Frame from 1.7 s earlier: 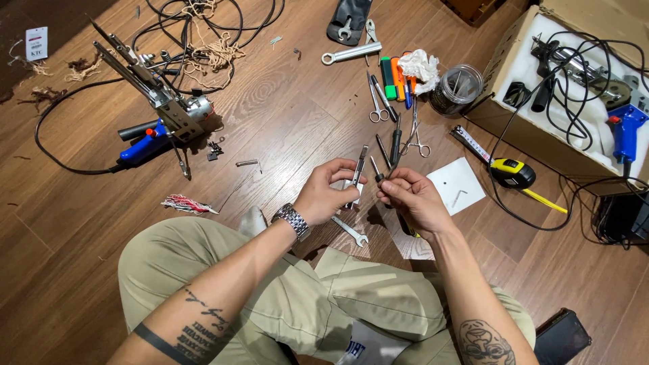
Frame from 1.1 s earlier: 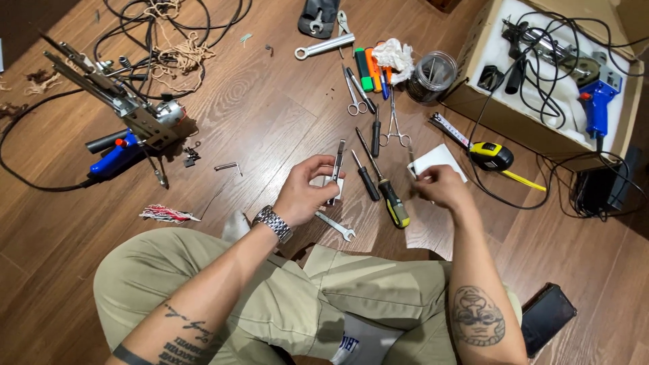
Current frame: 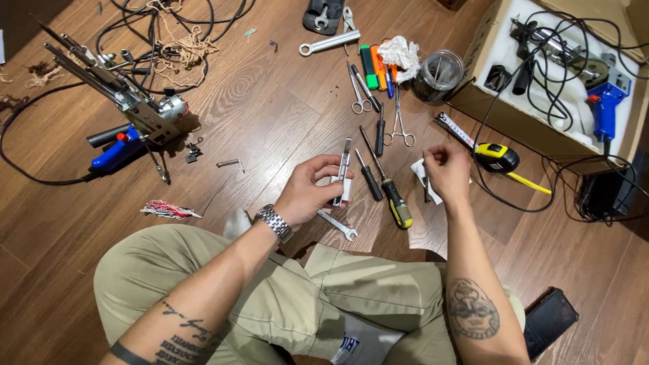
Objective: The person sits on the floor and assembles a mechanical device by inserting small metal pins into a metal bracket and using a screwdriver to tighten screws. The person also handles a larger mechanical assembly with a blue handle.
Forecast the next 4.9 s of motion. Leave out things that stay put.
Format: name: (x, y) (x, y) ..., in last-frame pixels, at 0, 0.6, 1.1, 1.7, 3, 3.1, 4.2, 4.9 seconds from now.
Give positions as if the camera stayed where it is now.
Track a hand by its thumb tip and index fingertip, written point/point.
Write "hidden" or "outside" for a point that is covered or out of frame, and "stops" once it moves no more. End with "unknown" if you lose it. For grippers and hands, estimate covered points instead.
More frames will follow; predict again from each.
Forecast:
slim pointed metal blade piece: (426, 182) (426, 182) (426, 182) (427, 175) (377, 164) (373, 167) (386, 178) (388, 178)
thin metal link rod: (348, 145) (362, 151) (358, 149) stops
right hand: (423, 155)/(427, 153) (361, 180)/(356, 170) (365, 184)/(359, 172) (422, 177)/(428, 181) (386, 159)/(382, 162) (382, 162)/(378, 164) (388, 169)/(378, 169) (391, 170)/(380, 168)

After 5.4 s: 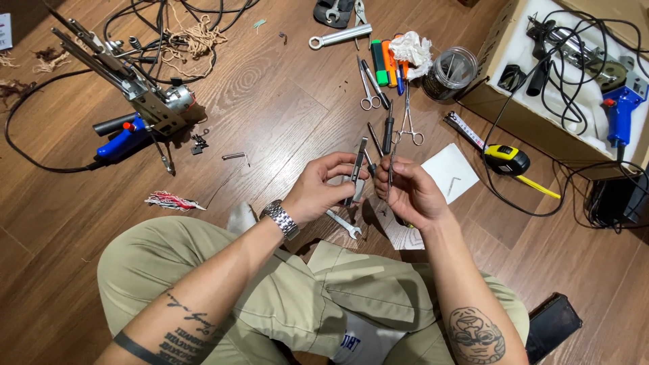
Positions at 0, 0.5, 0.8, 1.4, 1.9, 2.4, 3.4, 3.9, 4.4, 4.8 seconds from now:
silver metal bracket block: (356, 180) (349, 183) (344, 185) (335, 193) (320, 177) (317, 172) (318, 168) (315, 163) (307, 162) (314, 164)
slim pointed metal blade piece: (390, 170) (385, 162) (380, 161) (364, 166) (329, 155) (322, 150) (322, 150) (313, 151) (304, 152) (320, 161)
small black-handled screwdriver: (371, 167) (371, 167) (371, 167) (371, 167) (371, 167) (371, 167) (378, 174) (377, 183) (367, 191) (367, 185)
thin metal link rod: (363, 145) hidden hidden hidden hidden hidden hidden hidden hidden (299, 225)
left hand: (349, 185)/(360, 157) (352, 170)/(354, 162) (349, 172)/(348, 168) (359, 193)/(355, 193) (343, 172)/(335, 173) (337, 169)/(331, 164) (336, 169)/(334, 167) (324, 161)/(320, 164) (321, 162)/(318, 165) (324, 169)/(316, 171)
right hand: (396, 168)/(385, 165) (391, 160)/(381, 157) (385, 158)/(376, 160) (365, 167)/(360, 169) (345, 197)/(347, 195) (378, 168)/(381, 166) (373, 184)/(382, 180) (385, 182)/(377, 182) (369, 187)/(362, 190) (371, 179)/(366, 182)

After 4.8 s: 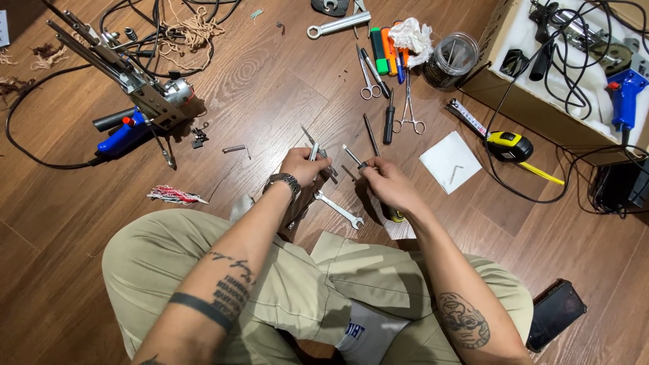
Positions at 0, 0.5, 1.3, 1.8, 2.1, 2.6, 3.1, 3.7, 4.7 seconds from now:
silver metal bracket block: (313, 154) (328, 155) (318, 167) stops
slim pointed metal blade piece: (319, 151) (339, 155) (352, 146) (349, 140) (360, 132) (358, 130) (365, 131) (366, 133) (361, 128)
small black-handled screwdriver: (363, 166) (361, 161) (362, 166) (325, 162) (321, 153) (315, 153) (325, 152) (327, 153) (311, 144)
partly disassembled blue-handled tufting gun: (155, 103) (155, 103) (155, 103) (150, 92) (148, 91) (214, 109) (271, 114) (251, 84) (279, 92)
left hand: (323, 159)/(315, 162) (341, 163)/(331, 163) (315, 133)/(302, 129) (161, 125)/(127, 89) (166, 124)/(123, 75) (223, 139)/(199, 97) (266, 146)/(259, 103) (251, 118)/(239, 69) (235, 96)/(229, 64)
right hand: (370, 167)/(365, 171) (351, 170)/(354, 173) (359, 161)/(361, 165) (356, 160)/(357, 164) (368, 156)/(366, 159) (366, 155)/(366, 159) (372, 155)/(370, 158) (372, 158)/(371, 161) (367, 154)/(366, 158)

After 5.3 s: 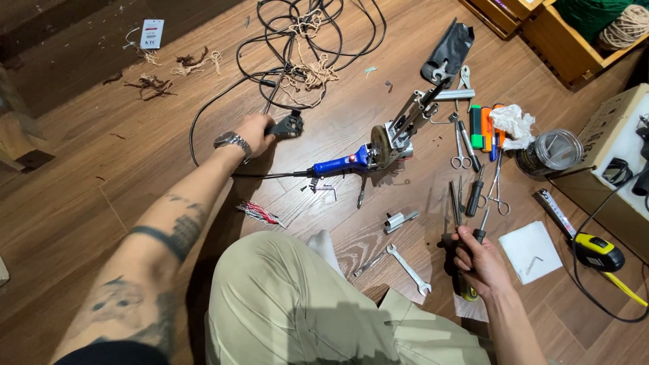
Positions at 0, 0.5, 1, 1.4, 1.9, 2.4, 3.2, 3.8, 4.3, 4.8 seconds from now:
slim pointed metal blade piece: (459, 201) (490, 211) (481, 211) (469, 207) (459, 212) (456, 211) (453, 208) (456, 207) stops
small black-handled screwdriver: (479, 234) (507, 235) (496, 238) (486, 238) (480, 237) stops
black clamp handle: (274, 130) (372, 203) (435, 190) (430, 187) (411, 194) stops
left hand: (275, 139)/(273, 128) (361, 207)/(362, 197) (420, 197)/(415, 187) (416, 197)/(412, 186) (321, 170)/(321, 153) (326, 165)/(326, 154) (333, 213)/(343, 194) (278, 130)/(285, 123) (290, 127)/(292, 110) (370, 224)/(363, 217)
right hand: (460, 229)/(458, 231) (487, 226)/(485, 228) (475, 228)/(473, 231) (467, 229)/(465, 231) (458, 230)/(458, 232) stops

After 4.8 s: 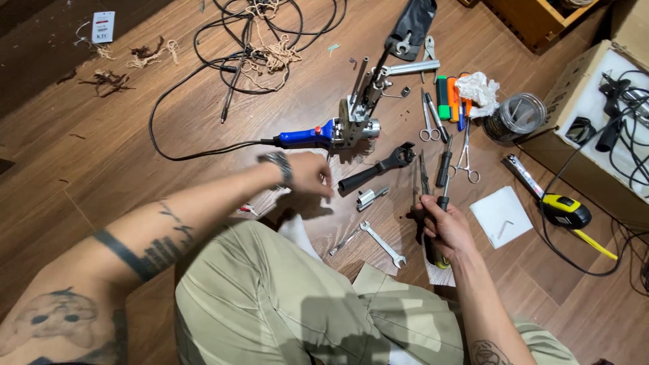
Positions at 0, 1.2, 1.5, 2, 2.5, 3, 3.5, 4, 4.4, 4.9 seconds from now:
silver metal bracket block: (368, 198) (379, 210) (416, 202) (417, 195) (405, 201) (406, 203) (428, 201) (407, 201) (390, 209) (417, 222)
slim pointed metal blade piece: (423, 174) (436, 171) (442, 169) (449, 168) (444, 170) (439, 169) (437, 167) (435, 169) (435, 169) (414, 165)
small black-handled screwdriver: (442, 202) (456, 198) (459, 196) (471, 197) (466, 198) (459, 197) (455, 196) (454, 198) (454, 197) (441, 200)
left hand: (336, 199)/(330, 193) (369, 212)/(378, 200) (411, 206)/(413, 188) (417, 190)/(408, 185) (401, 197)/(396, 189) (392, 199)/(391, 195) (409, 184)/(403, 194) (392, 200)/(386, 192) (373, 207)/(375, 198) (419, 182)/(416, 174)
right hand: (422, 197)/(421, 200) (435, 192)/(434, 195) (438, 189)/(437, 192) (446, 192)/(444, 190) (442, 192)/(439, 189) (437, 191)/(436, 190) (434, 191)/(435, 189) (432, 191)/(435, 188) (432, 191)/(431, 189) (415, 199)/(415, 195)

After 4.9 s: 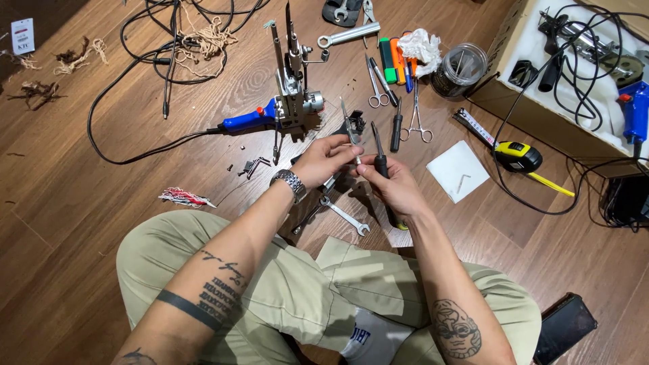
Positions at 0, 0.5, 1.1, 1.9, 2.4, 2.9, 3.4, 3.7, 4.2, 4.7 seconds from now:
slim pointed metal blade piece: (351, 132) (331, 134) (324, 131) (329, 133) (327, 137) (321, 135) (327, 138) stops
small black-handled screwdriver: (380, 162) (385, 167) (382, 186) (380, 190) (372, 187) (363, 186) (370, 183) stops
left hand: (358, 148)/(357, 141) (347, 142)/(348, 140) (342, 142)/(342, 132) (340, 141)/(347, 138) (335, 138)/(343, 149) (327, 141)/(333, 157) (335, 142)/(342, 151) stops
right hand: (355, 165)/(356, 161) (384, 169)/(383, 159) (375, 191)/(371, 170) (373, 194)/(367, 173) (365, 189)/(361, 171) (359, 196)/(349, 175) (360, 187)/(357, 174) (364, 189)/(355, 177) (365, 187)/(360, 172) (365, 192)/(365, 167)

